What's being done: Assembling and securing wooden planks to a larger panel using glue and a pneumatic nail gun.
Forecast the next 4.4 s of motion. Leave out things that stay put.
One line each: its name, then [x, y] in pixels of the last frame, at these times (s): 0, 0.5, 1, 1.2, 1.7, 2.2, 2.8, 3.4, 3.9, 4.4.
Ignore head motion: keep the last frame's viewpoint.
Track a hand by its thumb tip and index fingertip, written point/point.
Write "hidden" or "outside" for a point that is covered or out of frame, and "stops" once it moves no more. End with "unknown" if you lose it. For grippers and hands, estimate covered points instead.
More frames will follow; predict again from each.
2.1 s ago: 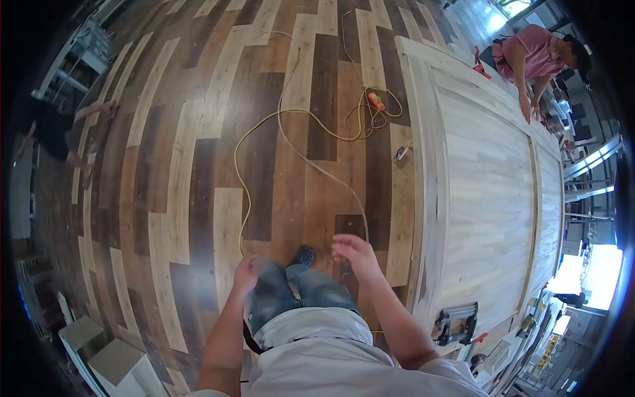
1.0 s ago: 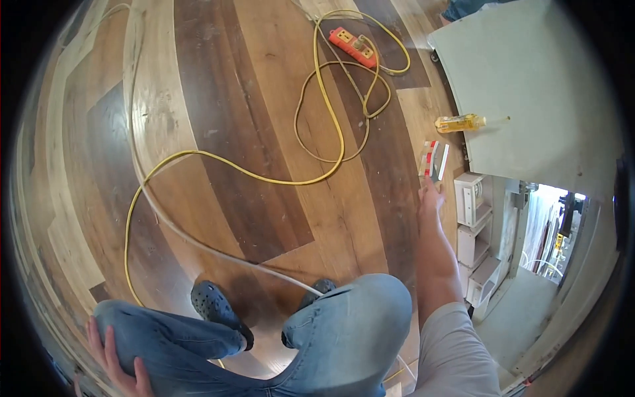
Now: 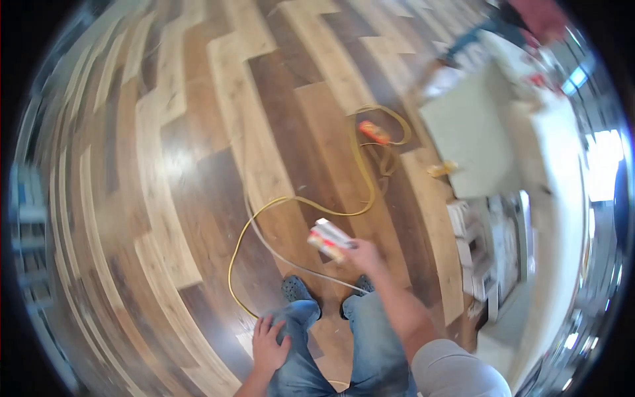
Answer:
red and white nail box: [330, 240] outside outside outside outside [542, 356] [547, 336] stops
black pneumatic nail gun: [526, 379] [526, 379] [526, 379] [526, 379] [526, 379] [526, 379] [526, 379] [522, 373] [540, 376] [549, 379]
left hand: [289, 339]/[282, 323] [316, 360]/[317, 349] outside outside outside outside outside [503, 392]/[510, 384] [526, 396]/[536, 387] [533, 393]/[542, 388]
right hand: [342, 250]/[346, 247] outside outside outside outside [537, 358]/[535, 357] [543, 341]/[544, 338] [520, 385]/[520, 381] [538, 376]/[538, 370] [548, 383]/[551, 374]

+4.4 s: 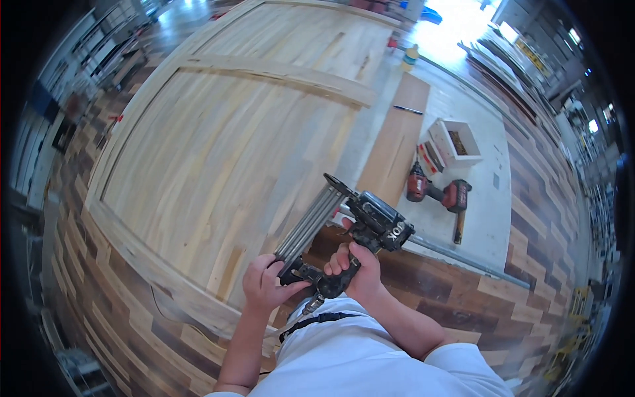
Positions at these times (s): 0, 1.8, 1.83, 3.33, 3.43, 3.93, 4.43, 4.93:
black pneumatic nail gun: [342, 233] [462, 276] [461, 274] [442, 204] [450, 210] [470, 259] [457, 239] [407, 217]
left hand: [309, 280]/[281, 265] [402, 287]/[403, 257] [400, 286]/[398, 258] [389, 168]/[409, 174] [383, 172]/[399, 178] [381, 198]/[381, 200] [417, 206]/[413, 210] [379, 212]/[376, 222]
right hand: [356, 242]/[346, 221] [464, 293]/[466, 274] [464, 291]/[465, 272] [440, 209]/[441, 191] [451, 212]/[453, 194] [475, 264]/[478, 254] [462, 250]/[460, 240] [425, 222]/[415, 224]

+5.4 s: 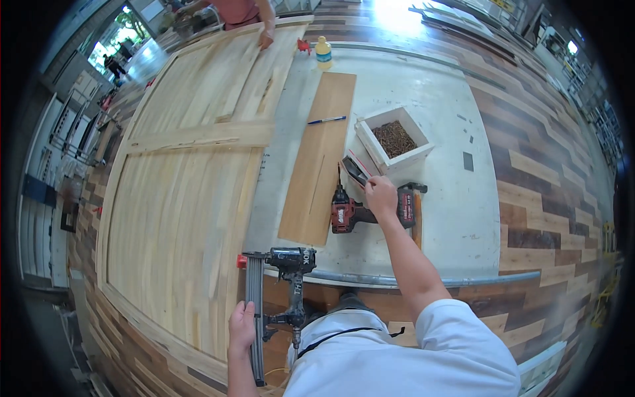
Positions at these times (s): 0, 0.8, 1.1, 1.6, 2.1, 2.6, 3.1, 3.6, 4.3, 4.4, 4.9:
black pneumatic nail gun: [278, 293] [276, 290] [275, 287] [271, 288] [268, 290] [266, 290] [265, 293] [265, 297] [261, 294] stops
silver strip of nails: hidden [353, 196] [274, 267] [255, 276] [252, 278] [250, 277] [251, 275] [248, 279] [240, 280] [242, 281] hidden
left hand: [250, 301]/[252, 311] [250, 301]/[254, 310] [253, 289]/[259, 298] [246, 290]/[255, 297] [245, 291]/[253, 298] [244, 291]/[251, 300] [244, 291]/[251, 299] [241, 293]/[249, 301] [238, 293]/[248, 300] [241, 292]/[252, 297] [236, 292]/[252, 293]
right hand: [369, 182]/[370, 181] [366, 183]/[364, 182] [278, 245]/[277, 242] [258, 257]/[259, 247] [255, 258]/[259, 251] [253, 259]/[258, 251] [252, 272]/[257, 253] [249, 270]/[256, 251] [240, 271]/[253, 270] [245, 275]/[259, 275] [281, 262]/[271, 278]

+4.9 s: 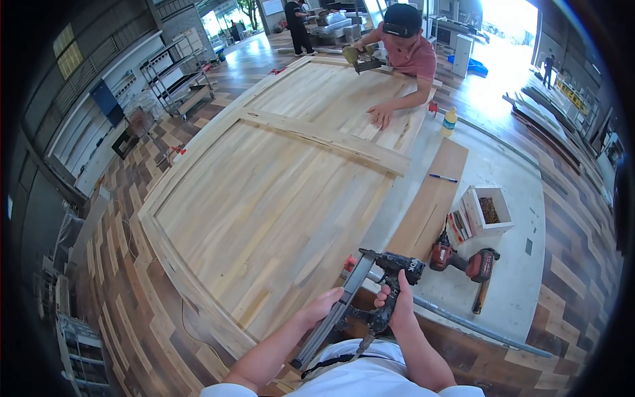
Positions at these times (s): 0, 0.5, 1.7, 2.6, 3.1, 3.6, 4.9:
black pneumatic nail gun: [369, 293] [388, 284] [395, 271] [358, 253] [359, 251] [352, 258] [315, 269]
narrow wooden strip: [184, 167] [184, 167] [184, 167] [184, 167] [191, 160] hidden [226, 185]
left hand: [338, 287]/[347, 294] [283, 330]/[297, 311] [342, 325]/[336, 309] [185, 253]/[180, 247] [162, 212]/[156, 209] unknown
right hand: [403, 271]/[388, 283] [419, 273]/[403, 269] [410, 260]/[404, 270] [373, 237]/[365, 235] [373, 241]/[366, 252] [370, 245]/[364, 256] [328, 257]/[325, 265]

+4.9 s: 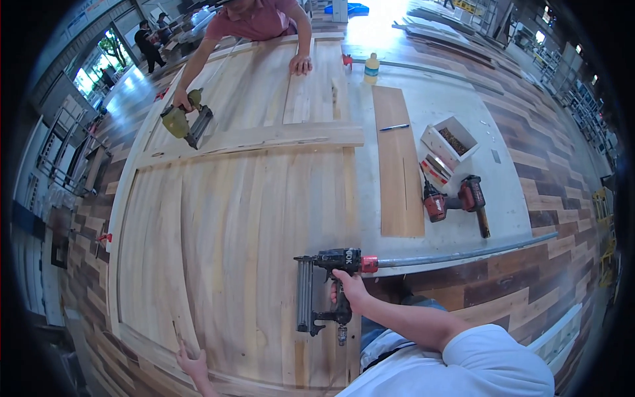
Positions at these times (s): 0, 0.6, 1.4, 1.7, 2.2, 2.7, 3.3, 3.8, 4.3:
black pneumatic nail gun: [325, 288] [368, 277] [454, 246] [456, 242] [460, 238] stops
wide wooden plank with a slit: [398, 159] [398, 159] [395, 157] [396, 153] [395, 160] [393, 161] [404, 209] [403, 251] [373, 302]
narrow wooden strip: [173, 253] [173, 281] stops
blue ballpoint pen: [394, 127] [394, 127] [394, 127] [394, 127] [388, 131] [392, 125] [422, 151] [436, 190] [413, 241]
left hand: [202, 353]/[180, 340] [279, 349]/[259, 338] [409, 235]/[374, 220] [418, 233]/[385, 212] [415, 236]/[380, 219] [388, 233]/[367, 234] [390, 285]/[386, 287] [359, 355]/[356, 353] outside/[331, 394]
right hand: [334, 270]/[335, 279] [383, 258]/[377, 271] [465, 235]/[461, 245] [471, 244]/[471, 247] [395, 135]/[392, 129] [396, 131]/[399, 132] [413, 156]/[417, 160] [427, 199]/[426, 203] [400, 247]/[401, 249]

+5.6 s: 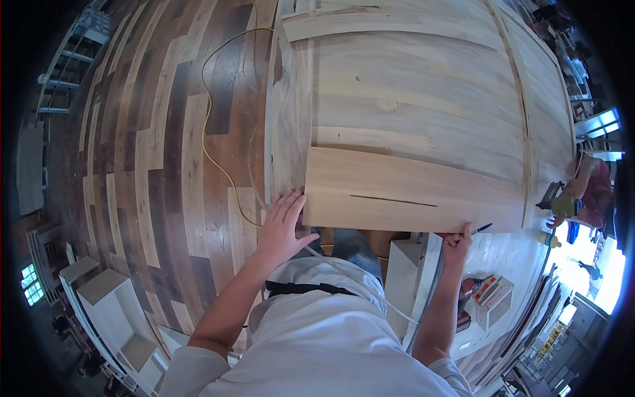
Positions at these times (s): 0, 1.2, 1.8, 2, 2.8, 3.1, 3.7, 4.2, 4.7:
blue ballpoint pen: [476, 231] [447, 225] [437, 226] [436, 227] [353, 240] [340, 225] [333, 220] stops
left hand: [311, 236]/[307, 200] [312, 225]/[314, 204] [303, 227]/[312, 204] [310, 229]/[317, 204] [308, 177]/[320, 156] [306, 167]/[326, 143] [310, 164]/[321, 152] stops
right hand: [471, 223]/[464, 224] [429, 216]/[427, 220] [420, 218]/[416, 221] [421, 219]/[417, 223] [333, 233]/[333, 232] [321, 225]/[315, 222] [318, 222]/[312, 222] stops

